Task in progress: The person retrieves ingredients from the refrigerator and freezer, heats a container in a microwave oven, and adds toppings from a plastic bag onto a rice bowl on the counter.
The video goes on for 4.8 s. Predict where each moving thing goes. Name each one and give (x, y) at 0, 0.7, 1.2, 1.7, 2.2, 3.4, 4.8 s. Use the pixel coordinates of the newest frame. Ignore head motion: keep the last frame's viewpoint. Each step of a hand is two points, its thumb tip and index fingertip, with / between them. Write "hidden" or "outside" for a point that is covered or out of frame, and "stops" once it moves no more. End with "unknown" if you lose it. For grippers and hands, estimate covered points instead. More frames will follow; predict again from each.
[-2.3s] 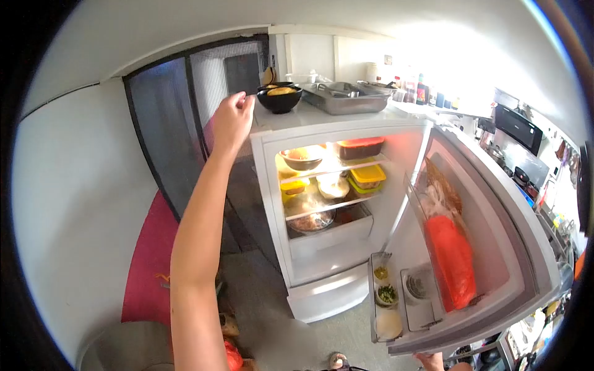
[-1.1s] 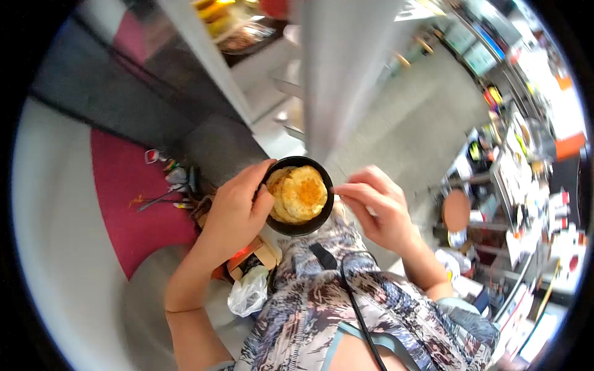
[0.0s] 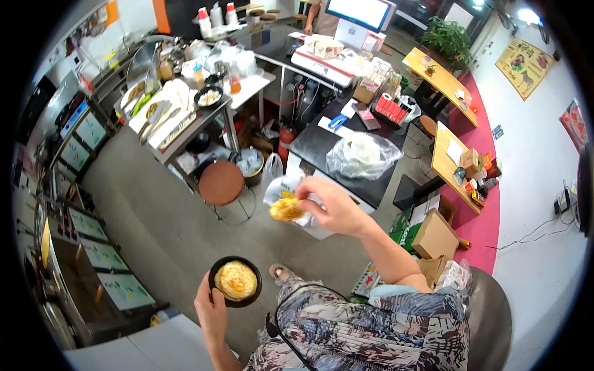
black bowl of fried eggs: (235, 281) (267, 237) (215, 226) (157, 194) (162, 201) (145, 220) (49, 219)
fried egg: (286, 209) (275, 205) (208, 153) (212, 105) (205, 98) hidden hidden
white refrigerator door: (121, 357) (121, 357) (121, 357) (121, 357) (121, 357) (46, 268) (89, 125)
left hand: (214, 291)/(213, 273) (247, 238)/(247, 223) (195, 230)/(193, 218) (140, 196)/(139, 187) (148, 202)/(146, 196) (145, 206)/(145, 223) (44, 213)/(44, 218)
right hand: (302, 205)/(303, 199) (288, 204)/(287, 198) (222, 150)/(223, 149) (217, 102)/(219, 103) (211, 93)/(214, 93) (100, 272)/(99, 283) (137, 150)/(138, 150)

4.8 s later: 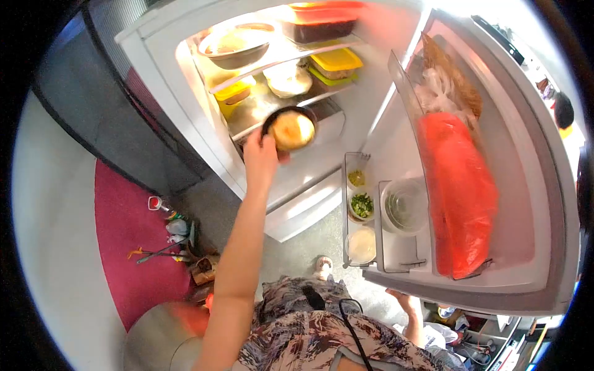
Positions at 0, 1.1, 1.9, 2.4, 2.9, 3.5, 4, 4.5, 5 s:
black bowl of fried eggs: (290, 130) (242, 112) (242, 112) (242, 112) hidden hidden hidden hidden hidden
white refrigerator door: (459, 181) (465, 188) (440, 174) (440, 174) (440, 174) (450, 201) hidden hidden hidden
white refrigerator drawer: (316, 144) (289, 151) (297, 175) (293, 175) (300, 147) hidden hidden hidden hidden
small clear bag of brown food: hidden hidden (290, 137) (309, 135) (351, 273) outside (441, 369) (497, 367) hidden
left hand: (270, 136)/(274, 128) (284, 159)/(282, 159) (300, 193)/(300, 189) (292, 188)/(298, 186) (305, 168)/(307, 165) (447, 262)/(447, 253) (433, 369)/(441, 366) (483, 360)/(491, 358) outside/(506, 370)
right hand: (387, 291)/(391, 286) (438, 282)/(438, 280) (302, 154)/(303, 153) (320, 134)/(324, 135) (353, 279)/(356, 284) outside (431, 366)/(434, 365) (486, 364)/(490, 363) outside

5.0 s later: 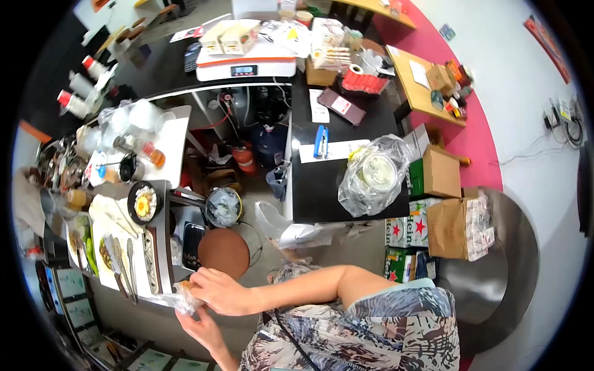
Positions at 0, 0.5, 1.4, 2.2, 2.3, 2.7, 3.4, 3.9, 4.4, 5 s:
small clear bag of brown food: (183, 298) (181, 237) (160, 239) (157, 244) (154, 238) (152, 228) (149, 236) (143, 238) (147, 232) (179, 314)
left hand: (192, 303)/(182, 296) (194, 254)/(186, 249) (171, 255)/(163, 253) (168, 258)/(161, 253) (164, 255)/(161, 253) (165, 252)/(161, 252) (169, 261)/(165, 257) (162, 263)/(157, 260) (167, 257)/(161, 254) (206, 319)/(192, 318)
right hand: (202, 302)/(192, 293) (196, 242)/(196, 238) (178, 251)/(180, 248) (175, 253)/(178, 251) (174, 254)/(175, 251) (173, 253)/(173, 244) (172, 257)/(169, 248) unknown

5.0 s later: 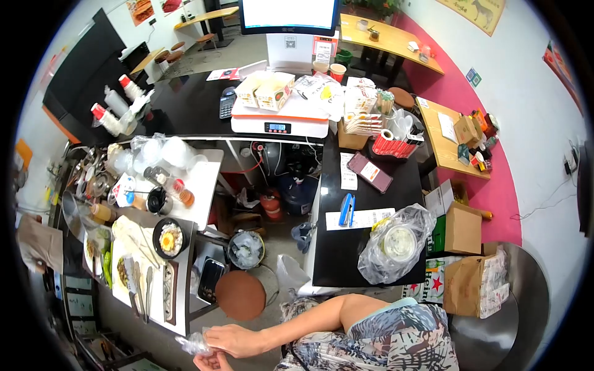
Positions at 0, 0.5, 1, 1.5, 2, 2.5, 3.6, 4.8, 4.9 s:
small clear bag of brown food: (197, 345) outside outside outside outside outside hidden outside outside
left hand: (218, 353)/(205, 349) outside outside outside outside outside unknown
right hand: (219, 351)/(214, 346) outside outside unknown

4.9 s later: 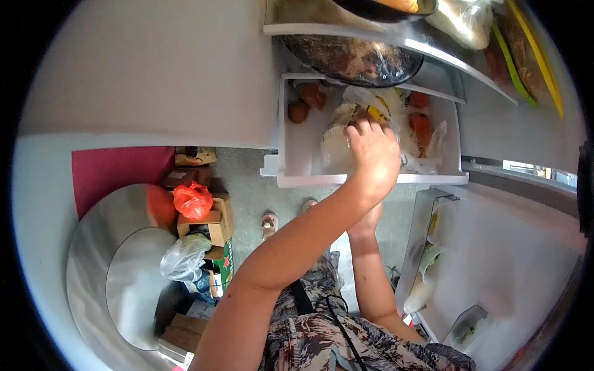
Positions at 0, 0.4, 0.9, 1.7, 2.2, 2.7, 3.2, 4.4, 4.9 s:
white refrigerator door: (492, 264) (492, 264) (492, 264) (511, 260) (457, 212) (352, 144) stops
white refrigerator drawer: (371, 139) (369, 141) (381, 128) (419, 175) hidden hidden hidden hidden hidden
white freezer door: (330, 160) (330, 160) (330, 160) (330, 160) (330, 160) (330, 160) (330, 160) (330, 160) (368, 210)
left hand: (385, 150)/(377, 126) (385, 159)/(374, 137) (324, 241)/(333, 227) (284, 283)/(289, 269) unknown
right hand: (379, 183)/(364, 168) (381, 186)/(368, 174) (363, 128)/(387, 114) (430, 344)/(431, 336) unknown

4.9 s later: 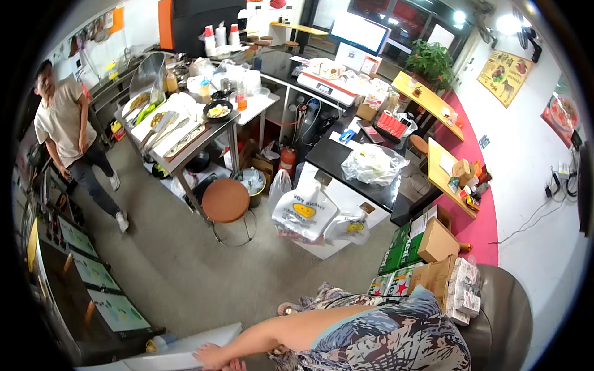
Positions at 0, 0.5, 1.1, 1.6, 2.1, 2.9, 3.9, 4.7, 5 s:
white freezer door: (190, 347) (161, 330) (168, 323) stops
left hand: (227, 334)/(232, 329) outside outside outside outside outside outside outside outside
right hand: (204, 369)/(200, 358) (188, 334)/(169, 318) (183, 344)/(176, 342) (178, 370)/(177, 364) outside outside outside outside outside

